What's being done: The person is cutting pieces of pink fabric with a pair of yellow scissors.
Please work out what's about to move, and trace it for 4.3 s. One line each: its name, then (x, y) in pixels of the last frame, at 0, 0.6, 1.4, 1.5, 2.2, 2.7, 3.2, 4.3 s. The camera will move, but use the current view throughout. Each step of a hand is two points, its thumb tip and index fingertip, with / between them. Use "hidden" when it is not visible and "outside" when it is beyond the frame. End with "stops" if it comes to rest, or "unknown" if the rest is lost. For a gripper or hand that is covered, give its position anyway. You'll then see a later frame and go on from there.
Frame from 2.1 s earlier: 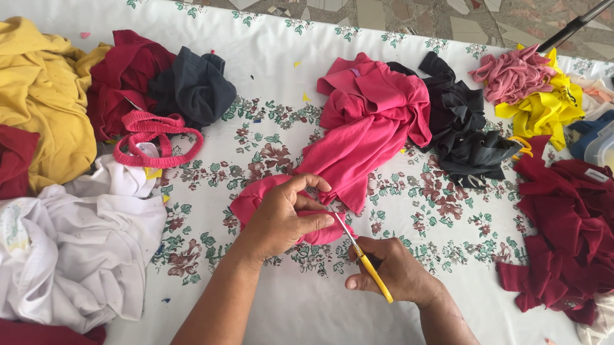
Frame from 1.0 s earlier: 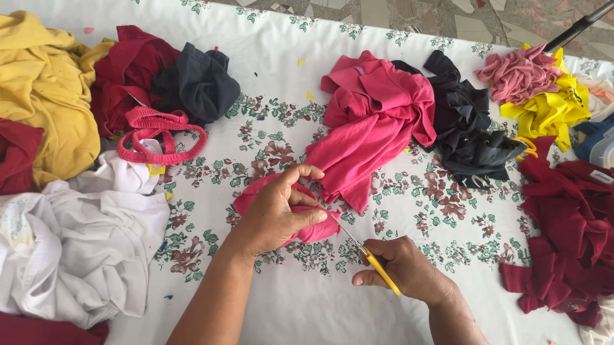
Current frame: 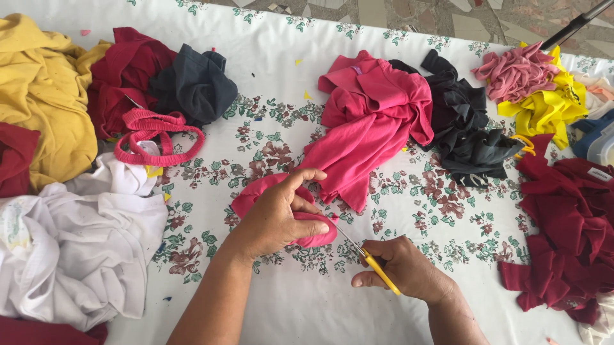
yellow-handled scissors: (366, 254) (362, 260) (388, 222) (390, 218) (409, 217) (412, 233) (400, 231) (405, 216)
pink fabric strip: (276, 206) (274, 206) (285, 211) (288, 210) (291, 208) (294, 205) stops
left hand: (324, 231)/(323, 178) (325, 239)/(332, 184) (329, 208)/(329, 173) (336, 210)/(337, 177) (360, 227)/(357, 222) (359, 206)/(371, 220) (364, 223)/(370, 219) (362, 222)/(362, 216)
right hand: (351, 285)/(371, 272) (348, 298)/(364, 272) (360, 241)/(361, 218) (365, 234)/(365, 208) (376, 226)/(389, 197) (380, 239)/(385, 213) (371, 240)/(374, 213) (371, 230)/(392, 192)

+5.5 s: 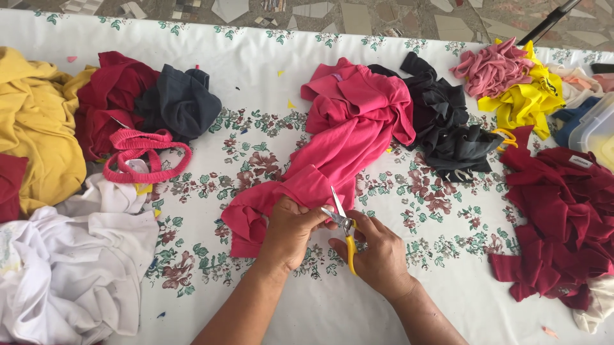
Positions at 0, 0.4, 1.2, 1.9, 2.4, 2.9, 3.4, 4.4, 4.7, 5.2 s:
yellow-handled scissors: (347, 229) (349, 226) (349, 228) (347, 226) (348, 226) (346, 224) (358, 231) (384, 213) (387, 213) (354, 226)
left hand: (329, 209)/(330, 200) (330, 214)/(332, 199) (329, 213)/(332, 202) (323, 209)/(326, 199) (328, 211)/(328, 201) (327, 209)/(329, 202) (338, 237)/(333, 226) (344, 232)/(344, 226) (343, 225)/(344, 222) (330, 207)/(336, 205)
right hand: (332, 245)/(350, 213) (336, 240)/(353, 206) (331, 248)/(348, 208) (330, 242)/(352, 210) (328, 244)/(352, 204) (331, 246)/(349, 208) (344, 235)/(350, 199) (353, 234)/(363, 190) (355, 228)/(369, 189) (343, 241)/(363, 225)

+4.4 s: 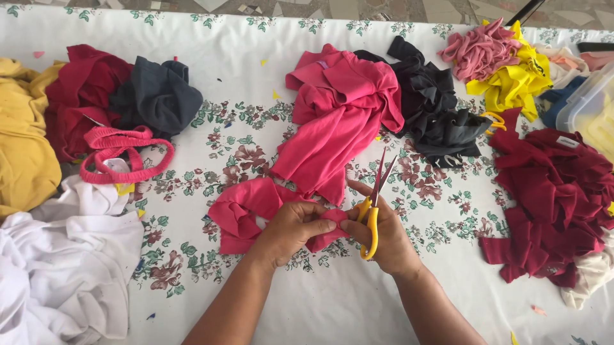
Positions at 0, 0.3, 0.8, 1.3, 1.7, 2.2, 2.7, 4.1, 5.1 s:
yellow-handled scissors: (372, 205) (376, 205) (343, 219) (344, 216) (343, 217) (342, 216) (348, 214) stops
left hand: (333, 226)/(333, 219) (332, 218)/(333, 215) (317, 200)/(324, 198) (319, 203)/(325, 200) (323, 199)/(324, 199) (317, 199)/(319, 194) (318, 199)/(320, 195) (325, 201)/(328, 197) (319, 200)/(322, 196)
right hand: (342, 227)/(351, 182) (344, 221)/(357, 181) (332, 235)/(352, 217) (332, 234)/(352, 208) (333, 233)/(347, 206) (331, 232)/(349, 203) (329, 232)/(352, 197) (349, 225)/(355, 200) (346, 222)/(352, 195)

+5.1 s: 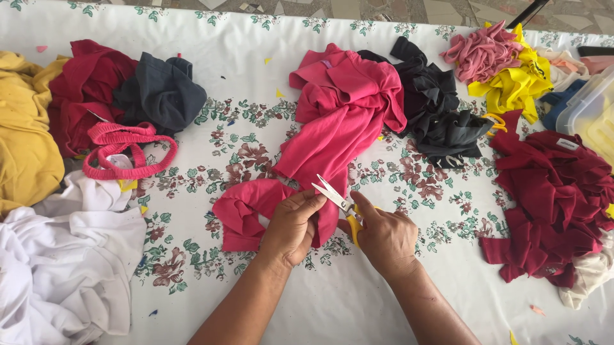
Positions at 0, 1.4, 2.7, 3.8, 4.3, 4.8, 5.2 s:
yellow-handled scissors: (349, 210) (372, 206) (379, 216) (424, 196) (384, 215) (375, 227) (352, 247)
pink fabric strip: (266, 204) (274, 206) (316, 208) (366, 192) (365, 190) stops
left hand: (321, 197)/(325, 193) (337, 215)/(340, 215) (310, 187)/(313, 185) (345, 228)/(350, 229) (332, 206)/(332, 204) (338, 207)/(334, 204) (326, 202)/(334, 202)
right hand: (348, 219)/(354, 192) (349, 222)/(350, 194) (342, 221)/(356, 201) (392, 191)/(408, 176) (351, 219)/(363, 198) (346, 222)/(362, 201) (349, 233)/(349, 216)

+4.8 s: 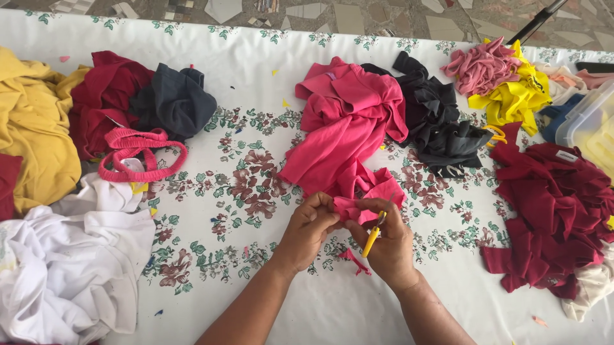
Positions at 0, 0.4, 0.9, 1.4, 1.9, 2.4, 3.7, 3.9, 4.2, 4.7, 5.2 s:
yellow-handled scissors: (376, 230) (353, 249) (375, 236) (382, 236) (394, 220) (398, 217) (383, 219) (388, 216) (388, 214) (356, 226) (342, 244)
pink fabric strip: (366, 196) (362, 195) (355, 202) (357, 201) (352, 208) (347, 218) (343, 222) (341, 224) (339, 224) (333, 219) (329, 213)
left hand: (340, 211)/(336, 207) (328, 206)/(336, 206) (336, 226)/(347, 210) (343, 231)/(345, 221) (339, 229)/(344, 235) (354, 244)/(351, 231) (354, 231)/(347, 224) (351, 233)/(346, 225) (334, 208)/(339, 215) (325, 206)/(325, 198) (331, 206)/(330, 196)
right hand: (348, 225)/(364, 204) (351, 236)/(350, 218) (352, 232)/(365, 209) (353, 237)/(364, 212) (359, 235)/(360, 211) (362, 235)/(368, 213) (353, 231)/(359, 212) (360, 223)/(367, 206) (359, 224)/(363, 204) (331, 248)/(340, 209) (318, 264)/(326, 224)

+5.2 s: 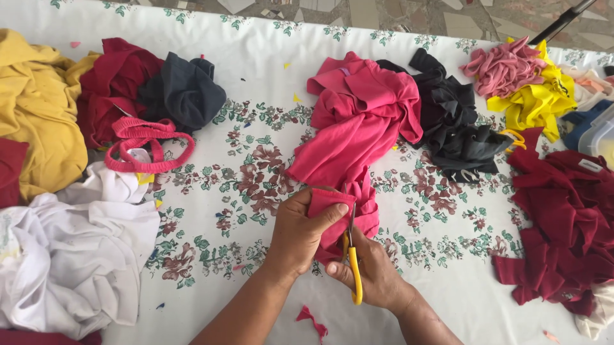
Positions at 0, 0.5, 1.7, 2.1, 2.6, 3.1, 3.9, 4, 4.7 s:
left hand: (342, 211)/(342, 200) (339, 210)/(338, 199) (338, 216)/(332, 189) (337, 218)/(328, 186) (332, 217)/(325, 184) (328, 218)/(315, 180) (332, 222)/(318, 183) (330, 223)/(318, 183) (332, 234)/(323, 186)
right hand: (326, 269)/(335, 228) (323, 268)/(339, 254) (325, 270)/(342, 258) (328, 269)/(349, 260) (327, 270)/(347, 260) (330, 273)/(350, 263) (329, 273)/(347, 261) (330, 272)/(351, 264) (335, 291)/(347, 270)

